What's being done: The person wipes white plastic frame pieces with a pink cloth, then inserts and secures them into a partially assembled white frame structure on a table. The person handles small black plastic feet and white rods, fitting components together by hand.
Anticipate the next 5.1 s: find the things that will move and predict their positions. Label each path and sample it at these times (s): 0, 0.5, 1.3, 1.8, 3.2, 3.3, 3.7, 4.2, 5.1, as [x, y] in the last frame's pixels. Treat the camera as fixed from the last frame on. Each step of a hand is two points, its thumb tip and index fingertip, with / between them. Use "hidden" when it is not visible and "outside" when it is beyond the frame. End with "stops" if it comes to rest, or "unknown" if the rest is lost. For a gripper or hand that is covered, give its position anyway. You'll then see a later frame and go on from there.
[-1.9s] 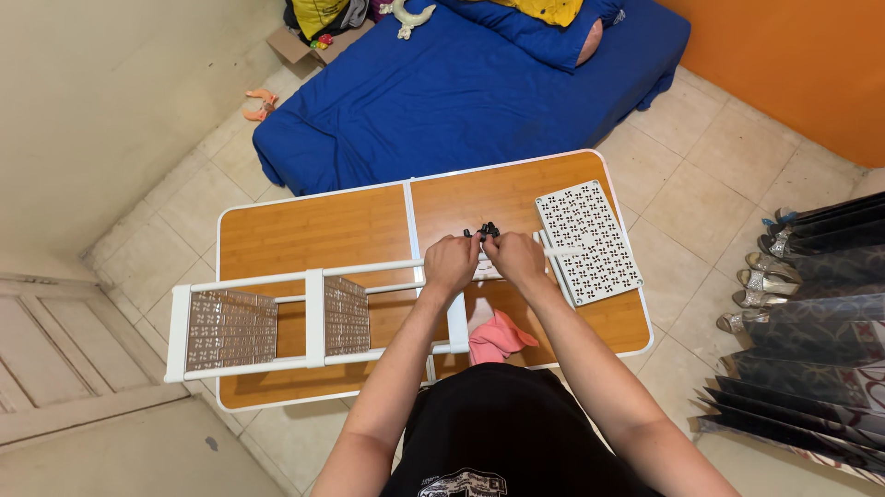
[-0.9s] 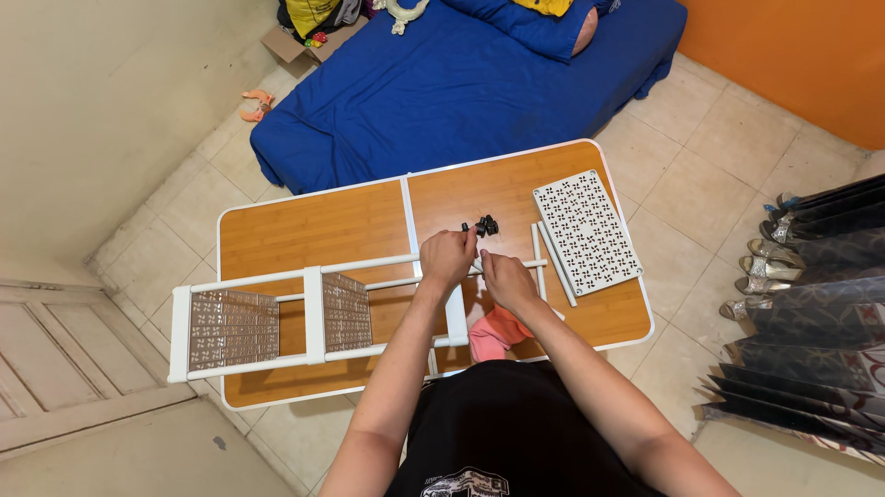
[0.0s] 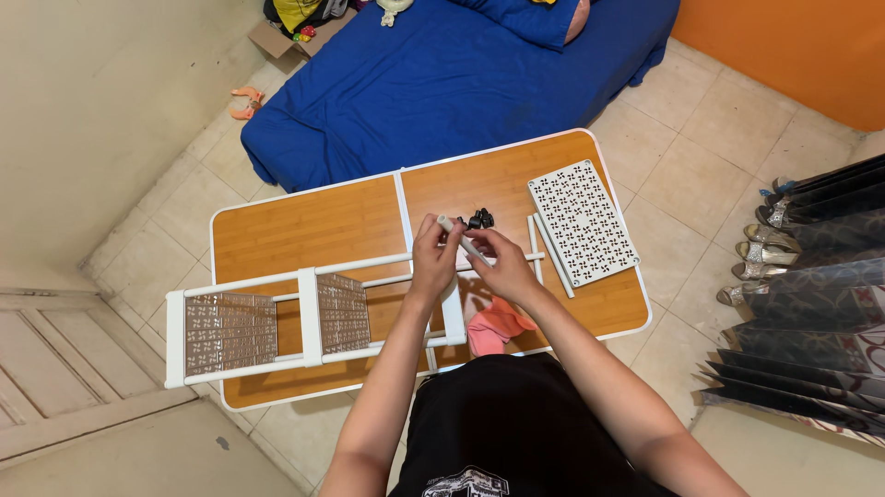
white plastic rod: [470, 247] [459, 283] [482, 299] [507, 263] [515, 266] [507, 265] [511, 270] [457, 248] [476, 306]
pink cloth: [495, 324] [488, 328] [469, 274] [475, 311] [510, 279] [491, 300] [500, 290] [461, 301] [474, 345]
left hand: [460, 224]/[461, 226] [429, 263]/[427, 262] [435, 274]/[452, 278] [472, 286]/[485, 288] [494, 320]/[492, 275] [494, 315]/[493, 268] [500, 315]/[499, 278] [434, 275]/[434, 246] [420, 275]/[444, 263]
right hand: [470, 256]/[467, 234] [506, 338]/[503, 325] [499, 287]/[480, 264] [479, 291]/[469, 281] [540, 266]/[519, 246] [505, 291]/[489, 274] [503, 281]/[495, 282] [482, 280]/[469, 270] [457, 302]/[448, 305]

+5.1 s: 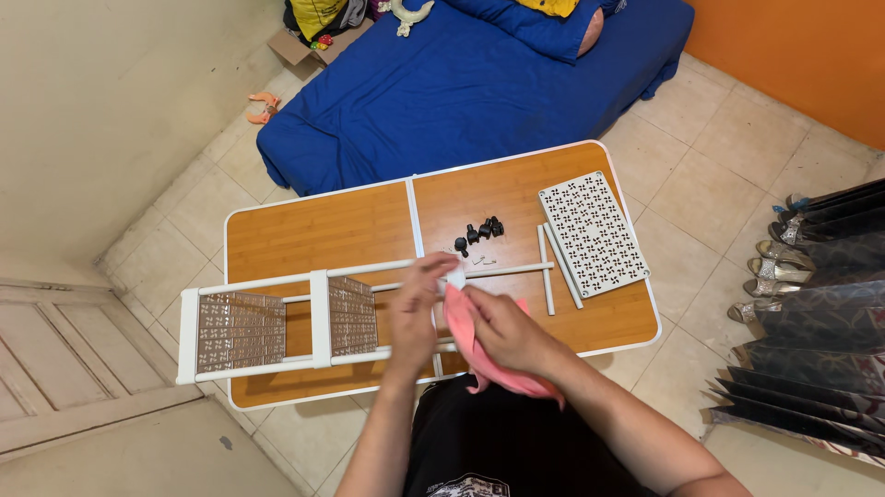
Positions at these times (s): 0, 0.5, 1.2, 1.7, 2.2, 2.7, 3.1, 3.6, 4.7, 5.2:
white plastic rod: [487, 312] [528, 272] [532, 278] [487, 256] [430, 291] [495, 305] [492, 308] [483, 318] [440, 306] [462, 312]
pink cloth: [484, 351] [535, 259] [546, 264] [497, 310] [489, 345] [489, 338] [492, 341] [490, 354] [487, 365] [484, 361]
left hand: [432, 279]/[456, 267] [510, 335]/[501, 308] [503, 334]/[511, 335] [459, 292]/[459, 264] [383, 264]/[374, 243] [473, 280]/[480, 269] [473, 295]/[475, 274] [456, 282]/[459, 261] [381, 260]/[388, 244] [407, 263]/[417, 247]
right hand: [467, 307]/[458, 310] [566, 235]/[546, 234] [543, 242]/[537, 241] [496, 284]/[478, 287] [487, 324]/[477, 326] [489, 292]/[468, 275] [483, 299]/[468, 293] [472, 311]/[465, 327] [449, 324]/[463, 341] [452, 316]/[464, 336]

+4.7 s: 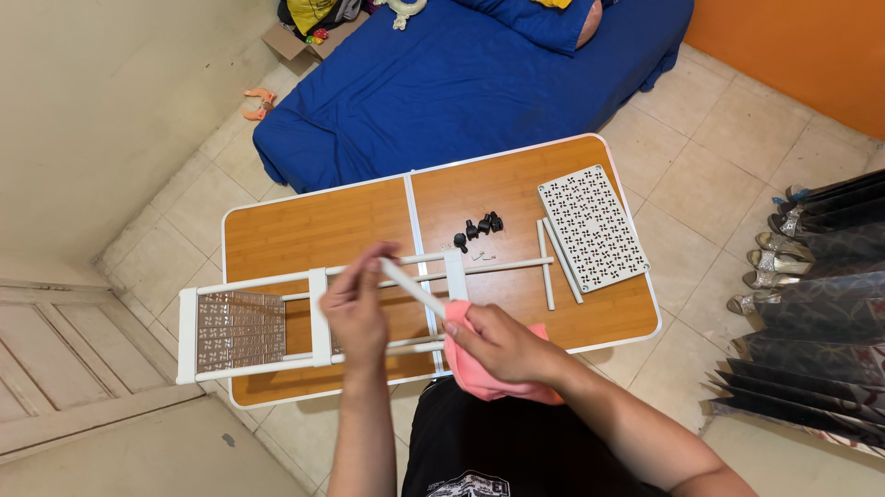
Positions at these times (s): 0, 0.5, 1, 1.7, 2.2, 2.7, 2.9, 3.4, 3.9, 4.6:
white plastic rod: [438, 306] [460, 313] [453, 314] [491, 316] [416, 306] [493, 321] [474, 323] [441, 311] [474, 328] [495, 321]
left hand: [378, 260]/[386, 244] [404, 264]/[414, 247] [397, 269]/[405, 253] [452, 282]/[463, 266] [339, 263]/[346, 246] [453, 285]/[464, 271] [424, 277]/[433, 263] [381, 266]/[391, 248] [432, 280]/[444, 270] [467, 287]/[478, 270]
right hand: [448, 324]/[461, 341] [451, 316]/[463, 336] [445, 319]/[444, 330] [460, 294]/[454, 309] [461, 344]/[470, 358] [465, 301]/[455, 315] [454, 315]/[454, 331] [461, 337]/[483, 358] [455, 316]/[455, 335] [472, 296]/[457, 292]

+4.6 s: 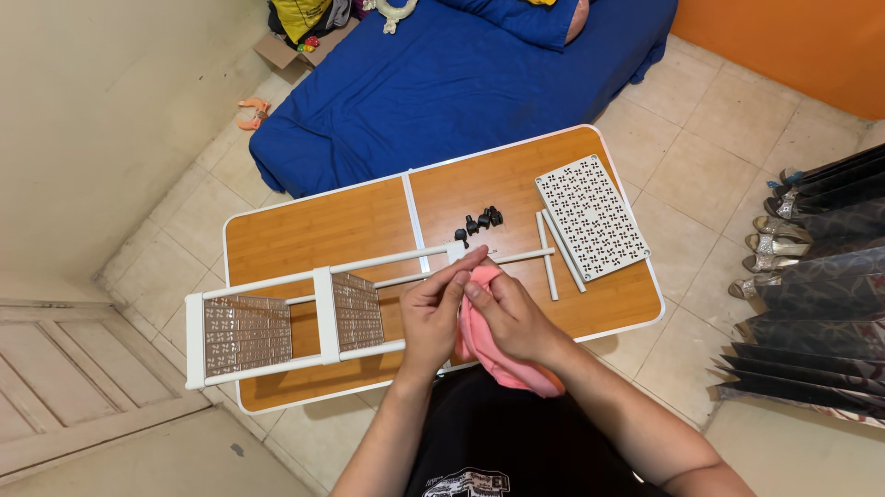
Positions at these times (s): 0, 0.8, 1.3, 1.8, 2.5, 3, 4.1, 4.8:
white plastic rod: [496, 308] [445, 304] [472, 313] [453, 302] [426, 290] [484, 303] [464, 311] [494, 308]
pink cloth: [492, 347] [494, 367] [487, 360] [483, 360] [493, 364] [482, 342] [481, 361] [490, 349]
left hand: [467, 276]/[477, 259] [384, 258]/[392, 241] [426, 270]/[435, 257] [397, 257]/[406, 241] [357, 243]/[366, 227] [439, 258]/[451, 245] [414, 263]/[423, 249] [462, 276]/[474, 263]
right hand: [473, 285]/[457, 283] [466, 327]/[477, 344] [462, 308]/[458, 328] [454, 311]/[457, 329] [461, 325]/[471, 343] [455, 279]/[447, 297] [450, 302]/[450, 324] [470, 284]/[458, 292]

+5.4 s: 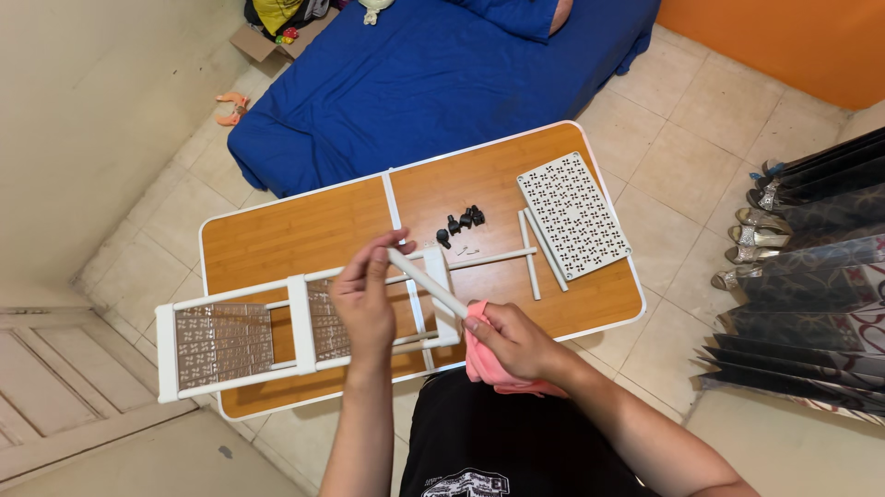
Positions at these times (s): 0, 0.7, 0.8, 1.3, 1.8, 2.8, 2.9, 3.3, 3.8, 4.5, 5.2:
white plastic rod: [445, 297] [510, 288] [496, 283] [578, 278] [501, 270] [428, 278] [420, 284] [415, 299] [495, 236] [535, 260] [535, 253]
pink cloth: [495, 364] [545, 346] [550, 350] [583, 317] [565, 339] [515, 361] [506, 365] [480, 378] [482, 350] [492, 331] [530, 294]
left hand: [384, 249]/[395, 235] [462, 235]/[471, 224] [443, 228]/[450, 216] [545, 241]/[557, 231] [448, 215]/[453, 202] [353, 228]/[360, 211] [341, 235]/[347, 219] [375, 249]/[377, 229] [470, 333]/[479, 323] [492, 291]/[489, 290] [534, 299]/[535, 285]
right hand: [468, 319]/[471, 342] [515, 299]/[517, 317] [521, 307]/[525, 322] [553, 251]/[537, 264] [536, 301]/[537, 317] [490, 323]/[490, 337] [486, 326]/[480, 331] [441, 348]/[434, 344] [482, 293]/[471, 294] [536, 290]/[547, 294] [543, 282]/[530, 277]

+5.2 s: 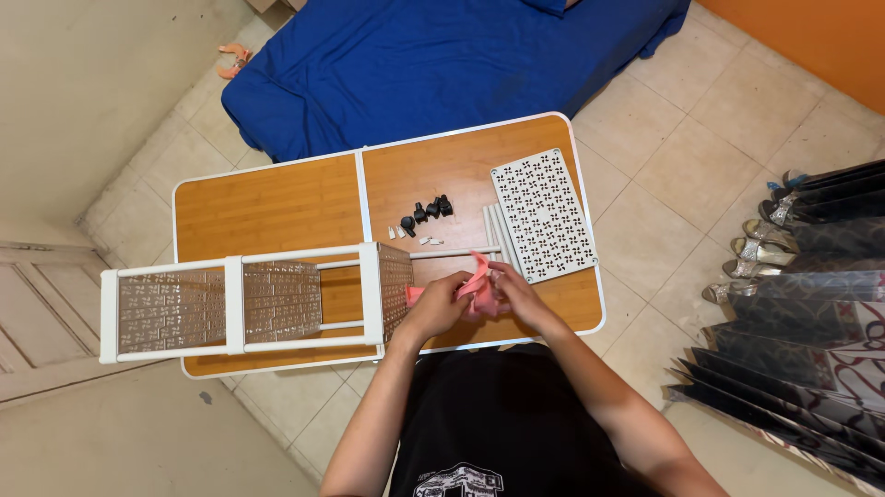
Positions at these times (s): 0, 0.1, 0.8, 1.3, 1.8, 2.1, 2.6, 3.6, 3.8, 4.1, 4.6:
white plastic shelf rack: [254, 304] [254, 304] [244, 303] [241, 294] [229, 314] [241, 320] [259, 318] [270, 320] [275, 318] stops
pink cloth: [478, 289] [478, 285] [465, 309] [385, 304] [377, 351] [382, 384] [395, 350] [393, 325] [397, 319] stops
left hand: [472, 296]/[478, 282] [472, 294]/[480, 278] [322, 264]/[311, 242] [322, 255]/[322, 239] [299, 311]/[308, 300] [322, 357]/[345, 332] [345, 382]/[366, 364] [385, 260]/[377, 236] [389, 261]/[374, 230] [386, 254]/[373, 226] [386, 252]/[373, 224]
right hand: [496, 277]/[487, 270] [485, 285]/[476, 275] [470, 294]/[455, 288] [349, 287]/[386, 257] [348, 345]/[383, 305] [353, 383]/[382, 335] [366, 337]/[391, 308] [369, 305]/[378, 276] [391, 291]/[394, 269] [394, 243]/[394, 221] [391, 235]/[397, 226]

